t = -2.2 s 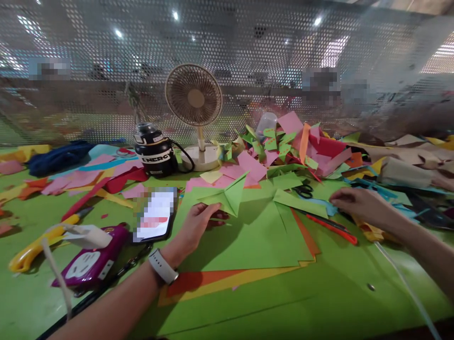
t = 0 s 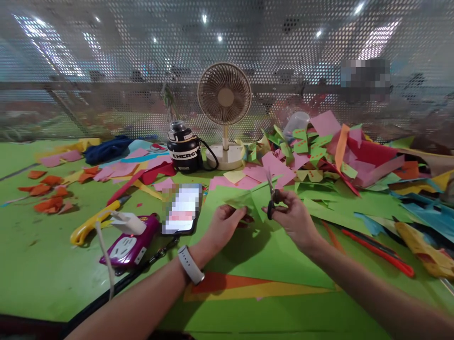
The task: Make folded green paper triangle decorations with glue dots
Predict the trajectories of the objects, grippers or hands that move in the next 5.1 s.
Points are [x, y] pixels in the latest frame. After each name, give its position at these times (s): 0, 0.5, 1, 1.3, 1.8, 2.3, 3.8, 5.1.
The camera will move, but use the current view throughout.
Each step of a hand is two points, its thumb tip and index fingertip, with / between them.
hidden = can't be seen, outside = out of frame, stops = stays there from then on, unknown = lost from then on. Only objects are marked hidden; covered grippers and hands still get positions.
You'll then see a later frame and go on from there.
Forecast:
folded green paper triangle: [250, 198] [246, 196] [236, 186] [240, 188] [242, 187] [241, 187] [241, 188] [247, 194]
black scissors: [272, 198] [270, 200] [269, 227] stops
left hand: [250, 209]/[251, 219] [253, 211]/[247, 225] [243, 200]/[241, 207] [246, 202]/[246, 209] [248, 202]/[247, 209] [248, 203]/[247, 209] [249, 201]/[249, 211] [255, 209]/[258, 222]
right hand: [260, 210]/[273, 197] [264, 209]/[270, 206] [263, 234]/[272, 245] [264, 235]/[272, 247] [264, 236]/[272, 246] [265, 235]/[273, 247] [265, 235]/[273, 247] [264, 233]/[269, 245]

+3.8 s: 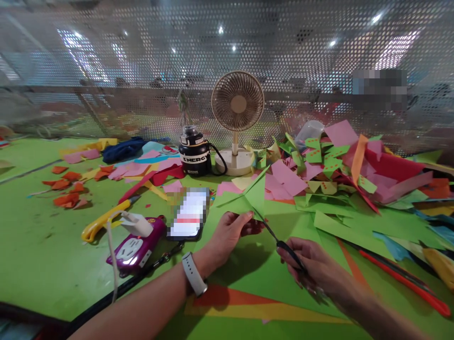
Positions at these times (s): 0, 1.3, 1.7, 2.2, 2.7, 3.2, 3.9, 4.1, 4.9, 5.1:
folded green paper triangle: [250, 196] [256, 203] stops
left hand: [258, 211]/[257, 221] [264, 220]/[266, 234] [265, 222]/[265, 239] [266, 224]/[268, 240] [267, 224]/[268, 240] stops

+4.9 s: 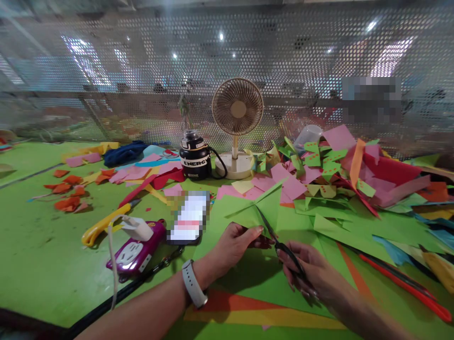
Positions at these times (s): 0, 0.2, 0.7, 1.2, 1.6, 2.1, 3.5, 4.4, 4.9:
folded green paper triangle: [258, 208] [257, 208] [258, 208] [254, 205] [247, 201] [261, 219] [262, 240] stops
black scissors: [277, 245] [277, 244] [278, 245] [278, 244] [310, 215] [319, 238] stops
left hand: [269, 227]/[269, 244] [269, 227]/[270, 245] [271, 228]/[272, 243] [262, 222]/[263, 235] [255, 213]/[256, 222] [267, 231]/[267, 245] [246, 238]/[255, 238] [248, 242]/[254, 240] [254, 259]/[262, 253]
right hand: [273, 251]/[280, 265] [274, 251]/[279, 264] [272, 253]/[281, 263] [275, 254]/[278, 265] [308, 229]/[308, 234] [329, 245]/[328, 240] [273, 239]/[269, 236] [271, 244]/[272, 234] [270, 241]/[271, 232]

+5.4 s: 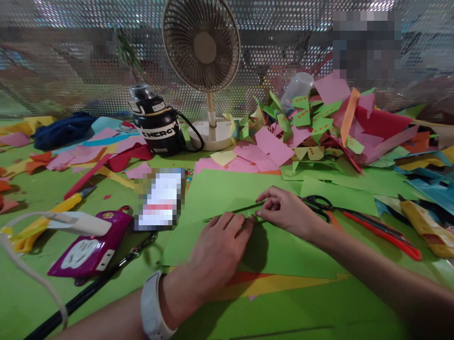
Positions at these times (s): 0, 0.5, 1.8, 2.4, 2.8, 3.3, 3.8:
left hand: [243, 236]/[252, 220] [259, 240]/[250, 216] [260, 247]/[251, 223] [261, 248]/[252, 223] [261, 248]/[252, 224] [259, 247]/[252, 225] [262, 254]/[249, 233]

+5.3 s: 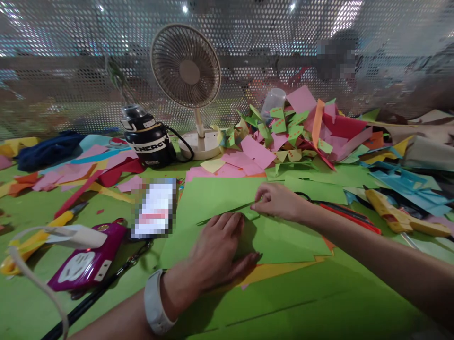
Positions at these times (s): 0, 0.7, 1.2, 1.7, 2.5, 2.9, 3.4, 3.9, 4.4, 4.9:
folded green paper triangle: [242, 212] [246, 211] [245, 213] [245, 213] [245, 222] [239, 220] [237, 217] [235, 215] [234, 216] [238, 215]
left hand: [257, 255]/[246, 227] [257, 255]/[248, 227] [250, 221]/[236, 230] [256, 222]/[236, 241] [241, 245]/[233, 211] [244, 250]/[236, 211] [242, 245]/[236, 208] [228, 220]/[232, 222] stops
right hand: [251, 210]/[256, 206] [258, 221]/[270, 218] [252, 222]/[268, 221] [251, 223]/[267, 221] [253, 234]/[269, 234] [237, 238]/[248, 232] [236, 215]/[242, 218] [233, 209]/[243, 218] [237, 214]/[243, 217] [244, 207]/[248, 211]

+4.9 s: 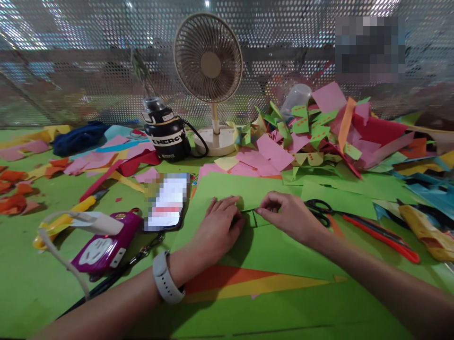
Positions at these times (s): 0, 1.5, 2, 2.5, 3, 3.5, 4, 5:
folded green paper triangle: [250, 218] [250, 218] [250, 218] [249, 219] [252, 220] [249, 221] [242, 224] [252, 211]
left hand: [241, 220]/[240, 225] [240, 217]/[241, 218] [241, 217]/[242, 215] [236, 220]/[236, 217] [255, 228]/[242, 252] [247, 230]/[237, 254] [230, 233]/[221, 254] [247, 221]/[250, 209]
right hand: [257, 211]/[261, 215] [256, 215]/[262, 220] [251, 226]/[267, 230] [253, 228]/[266, 230] [250, 232]/[268, 229] [247, 232]/[267, 229] [246, 233]/[267, 228] [266, 202]/[258, 204]

